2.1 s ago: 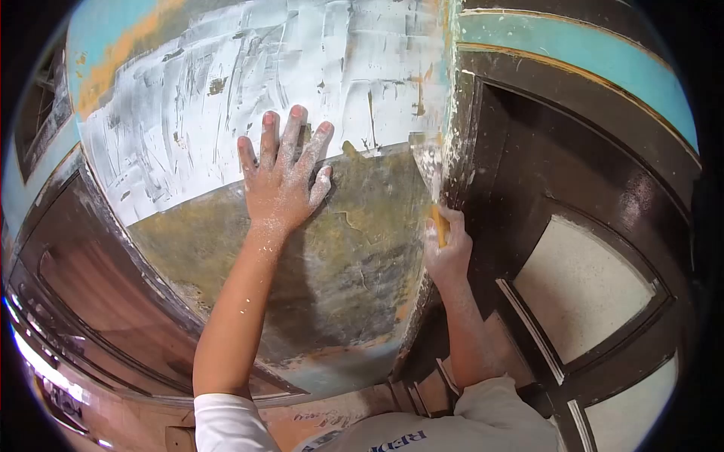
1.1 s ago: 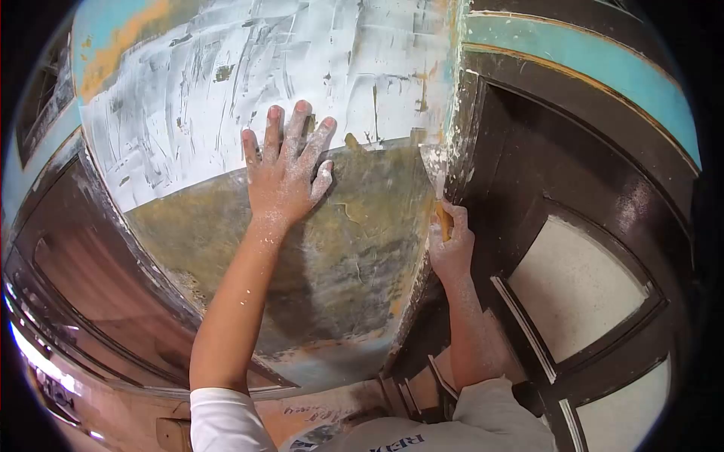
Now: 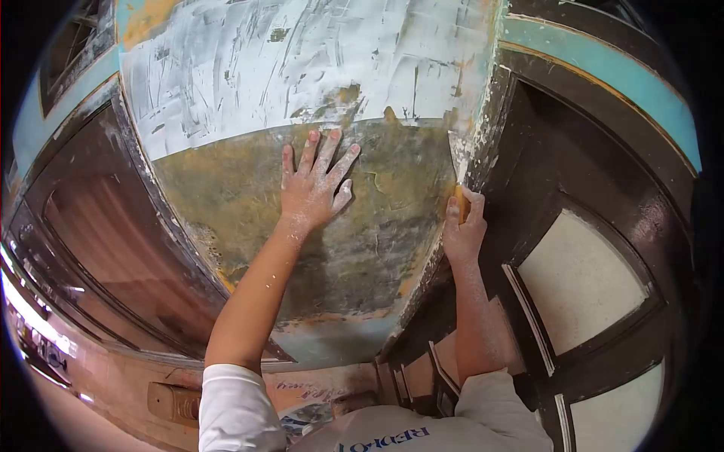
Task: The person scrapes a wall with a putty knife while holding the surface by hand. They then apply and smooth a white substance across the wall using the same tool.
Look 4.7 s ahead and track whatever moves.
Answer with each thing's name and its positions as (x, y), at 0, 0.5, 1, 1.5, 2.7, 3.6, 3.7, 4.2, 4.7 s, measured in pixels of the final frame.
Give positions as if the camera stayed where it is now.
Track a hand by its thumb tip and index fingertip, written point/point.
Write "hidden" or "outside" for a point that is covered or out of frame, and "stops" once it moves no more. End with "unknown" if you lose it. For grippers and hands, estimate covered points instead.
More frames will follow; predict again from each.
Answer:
putty knife with yellow handle: (460, 179) (450, 197) (431, 167) (439, 170) (464, 155) (426, 168) (424, 174) (412, 179) (380, 178)
left hand: (345, 183)/(355, 148) (340, 177)/(349, 138) (308, 140)/(318, 98) (307, 140)/(316, 97) (306, 140)/(314, 98) (306, 144)/(311, 103) unknown
right hand: (451, 204)/(460, 192) (439, 221)/(450, 208) (422, 196)/(433, 180) (433, 194)/(444, 178) (470, 182)/(472, 167) (420, 201)/(430, 177) (419, 202)/(428, 181) (401, 216)/(417, 191) (373, 215)/(381, 190)

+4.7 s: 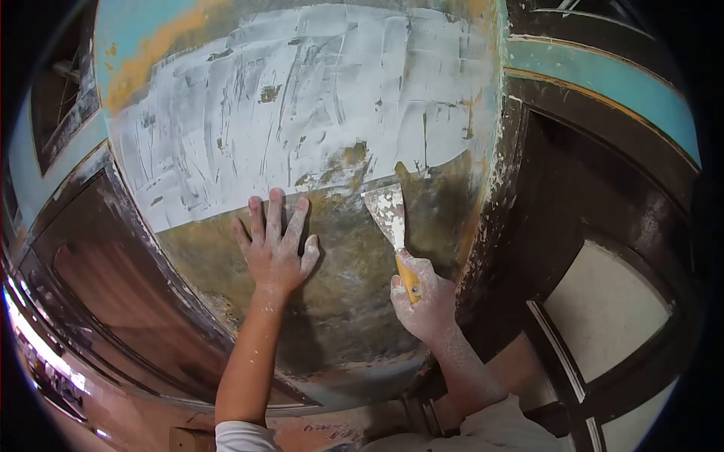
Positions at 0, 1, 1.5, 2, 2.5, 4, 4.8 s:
putty knife with yellow handle: (397, 241) (363, 263) (345, 249) (347, 263) (315, 258) (360, 243) (351, 241)
left hand: (307, 238)/(300, 200) (267, 233)/(245, 195) (268, 234)/(246, 196) (272, 243)/(252, 205) (267, 248)/(256, 209) (234, 239)/(214, 202) unknown
right hand: (392, 280)/(399, 253) (361, 299)/(366, 276) (351, 292)/(351, 264) (352, 298)/(351, 276) (332, 292)/(326, 272) (361, 281)/(368, 264) (349, 278)/(357, 258)

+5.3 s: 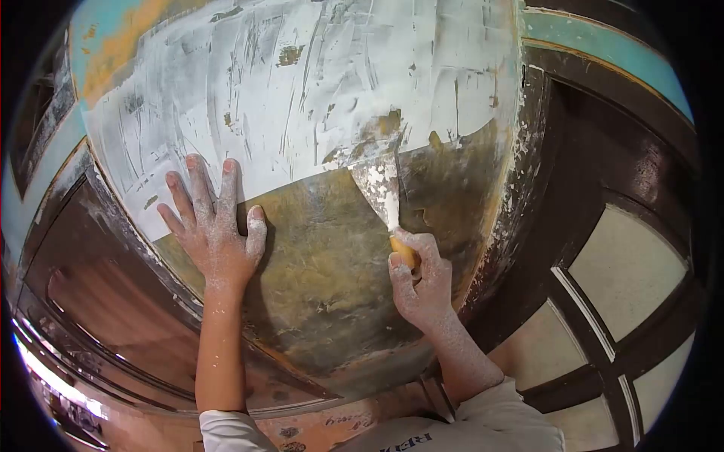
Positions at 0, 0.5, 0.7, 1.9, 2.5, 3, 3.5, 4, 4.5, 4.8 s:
putty knife with yellow handle: (390, 217) (393, 216) (396, 210) (386, 208) (395, 204) (400, 195) (403, 190) (403, 190) (413, 180) (416, 178)
right hand: (392, 259)/(399, 236) (399, 254)/(403, 230) (403, 248)/(406, 223) (399, 248)/(396, 224) (407, 242)/(406, 218) (417, 233)/(413, 207) (423, 229)/(417, 202) (419, 231)/(416, 205) (427, 217)/(428, 191) (432, 217)/(430, 192)

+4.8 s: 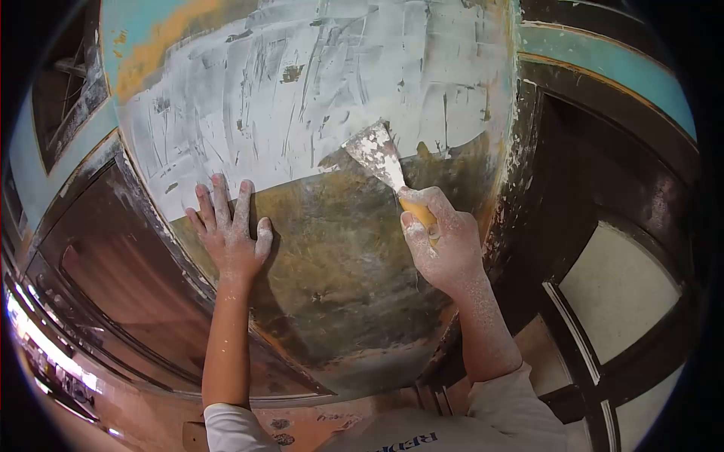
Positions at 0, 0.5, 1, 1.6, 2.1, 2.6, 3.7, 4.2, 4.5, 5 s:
putty knife with yellow handle: (396, 183) (366, 230) (359, 232) (358, 227) (352, 223) (347, 224) (369, 193) (372, 191) (377, 191) (363, 228)
left hand: (257, 220)/(243, 179) (286, 198)/(270, 154) (287, 204)/(272, 160) (289, 207)/(273, 162) (290, 207)/(275, 162) (294, 210)/(279, 165) (295, 216)/(283, 172) (295, 215)/(284, 172) (296, 215)/(287, 171) (288, 176)/(286, 126)
right hand: (408, 219)/(408, 196) (362, 278)/(361, 242) (352, 273)/(344, 256) (353, 267)/(344, 253) (345, 265)/(337, 251) (342, 266)/(334, 248) (390, 230)/(379, 199) (394, 226)/(380, 199) (402, 220)/(390, 200) (350, 256)/(344, 238)

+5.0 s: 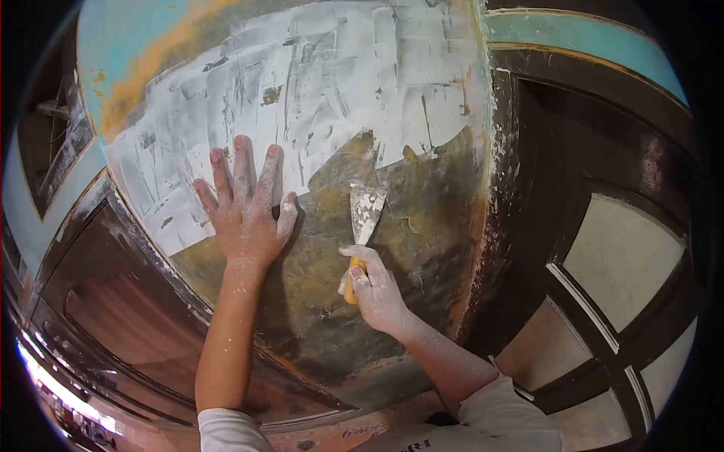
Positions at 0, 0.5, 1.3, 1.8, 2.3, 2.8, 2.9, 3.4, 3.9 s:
putty knife with yellow handle: (361, 238) (359, 210) (359, 209) (377, 217) (422, 226) (407, 215) (406, 214) (390, 220) (372, 215)
right hand: (352, 269)/(343, 251) (342, 233)/(331, 238) (342, 234)/(330, 237) (365, 243)/(352, 246) (429, 253)/(425, 223) (422, 238)/(408, 209) (423, 238)/(409, 205) (394, 247)/(392, 211) (363, 253)/(381, 206)

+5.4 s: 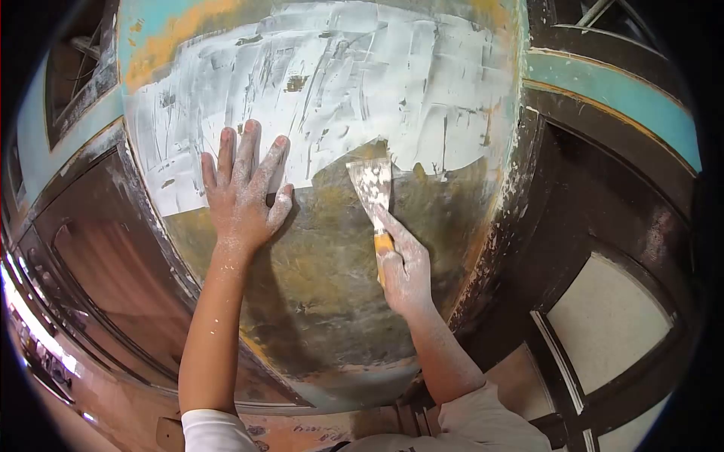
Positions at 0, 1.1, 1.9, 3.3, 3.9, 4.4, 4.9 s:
putty knife with yellow handle: (379, 220) (381, 222) (381, 232) (343, 234) (344, 225) (347, 229) (434, 237)
left hand: (277, 186)/(279, 139) (278, 187)/(277, 142) (274, 188)/(275, 143) (244, 222)/(238, 184) (244, 223)/(239, 185) (244, 223)/(239, 186) (261, 215)/(244, 175)
right hand: (385, 252)/(375, 214) (390, 243)/(379, 207) (390, 259)/(379, 224) (361, 266)/(342, 227) (362, 260)/(345, 225) (365, 264)/(348, 223) (434, 265)/(439, 223)

